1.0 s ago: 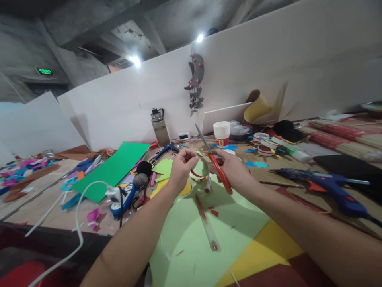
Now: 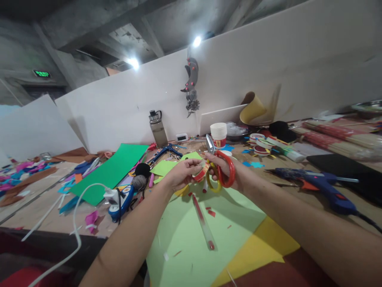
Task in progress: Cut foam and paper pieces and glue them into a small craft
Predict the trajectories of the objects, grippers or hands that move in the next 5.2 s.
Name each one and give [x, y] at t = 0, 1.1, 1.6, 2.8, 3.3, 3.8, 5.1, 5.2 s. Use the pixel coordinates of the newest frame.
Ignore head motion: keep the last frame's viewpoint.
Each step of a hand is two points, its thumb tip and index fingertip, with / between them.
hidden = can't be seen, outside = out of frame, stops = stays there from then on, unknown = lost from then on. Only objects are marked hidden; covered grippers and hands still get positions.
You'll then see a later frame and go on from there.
red paper ring with green disc: [201, 171] [194, 163] [194, 164] [196, 158] [196, 160] [195, 158] stops
left hand: [204, 166]/[205, 164] [193, 159]/[193, 156] [196, 160]/[195, 153] [192, 165]/[199, 151] [192, 165]/[201, 152] [192, 163]/[197, 151] [190, 155]/[191, 149] [189, 154]/[189, 149]
right hand: [201, 154]/[207, 161] [197, 162]/[203, 164] [195, 167]/[203, 163] [202, 156]/[204, 156] [203, 154]/[204, 155] [202, 155]/[206, 156] [200, 159]/[206, 158] [200, 159]/[205, 158]

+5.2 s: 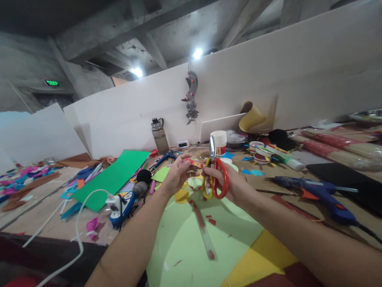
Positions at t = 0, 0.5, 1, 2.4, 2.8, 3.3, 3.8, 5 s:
red and yellow handled scissors: [214, 167] [215, 168] [208, 168] [207, 182] [208, 181] [208, 181] [208, 180] [207, 178]
red paper ring with green disc: [195, 164] [195, 160] [189, 157] [172, 154] stops
left hand: [190, 161]/[191, 156] [196, 165]/[197, 154] [192, 164]/[190, 149] [170, 157]/[177, 149] [171, 157]/[179, 150] [171, 157]/[180, 150] [172, 156]/[180, 151] [171, 154]/[179, 152]
right hand: [200, 167]/[206, 166] [200, 166]/[207, 167] [195, 168]/[202, 166] [192, 182]/[206, 190] [191, 183]/[206, 189] [191, 183]/[206, 189] [193, 182]/[207, 188] [193, 179]/[209, 186]

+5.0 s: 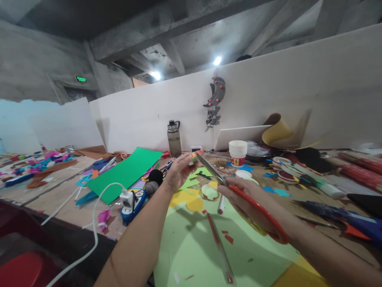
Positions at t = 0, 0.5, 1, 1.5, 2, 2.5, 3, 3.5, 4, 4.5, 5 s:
right hand: [215, 187]/[232, 197] [216, 185]/[230, 196] [215, 190]/[224, 195] [215, 192]/[224, 195] [215, 188]/[225, 195] [216, 186]/[227, 197] [216, 186]/[228, 197] [216, 191]/[225, 197] [217, 189]/[225, 197] [217, 188]/[226, 196] [217, 189]/[229, 197]

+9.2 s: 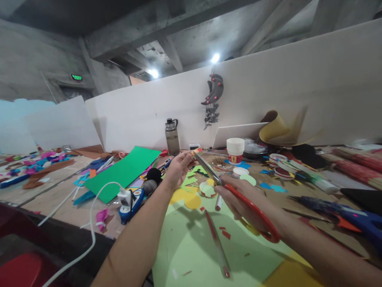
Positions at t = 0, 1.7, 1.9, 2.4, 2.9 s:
red and yellow handled scissors: [227, 187] hidden [225, 179] stops
red paper ring with green disc: [193, 154] [189, 158] [189, 159] stops

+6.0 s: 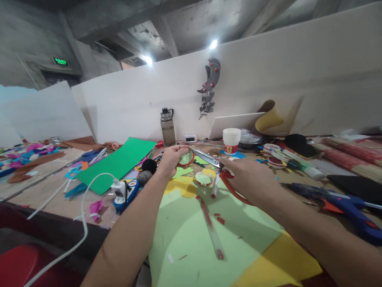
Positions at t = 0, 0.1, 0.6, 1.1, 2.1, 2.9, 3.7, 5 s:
red and yellow handled scissors: [221, 168] [221, 168] [228, 174] [229, 187] [236, 200] stops
red paper ring with green disc: [186, 155] [187, 155] [183, 154] [190, 148] [202, 162] [182, 149] [194, 155] [213, 165]
left hand: [191, 148]/[192, 148] [191, 148]/[192, 148] [187, 145]/[185, 144] [195, 149]/[192, 146] [207, 161]/[209, 158] [183, 144]/[176, 143] [192, 149]/[195, 148] [205, 184]/[206, 173]
right hand: [231, 171]/[219, 161] [230, 170]/[219, 160] [222, 171]/[218, 166] [233, 189]/[234, 189] [216, 170]/[217, 176] [232, 167]/[219, 168] [212, 172]/[209, 159] [212, 172]/[214, 160]

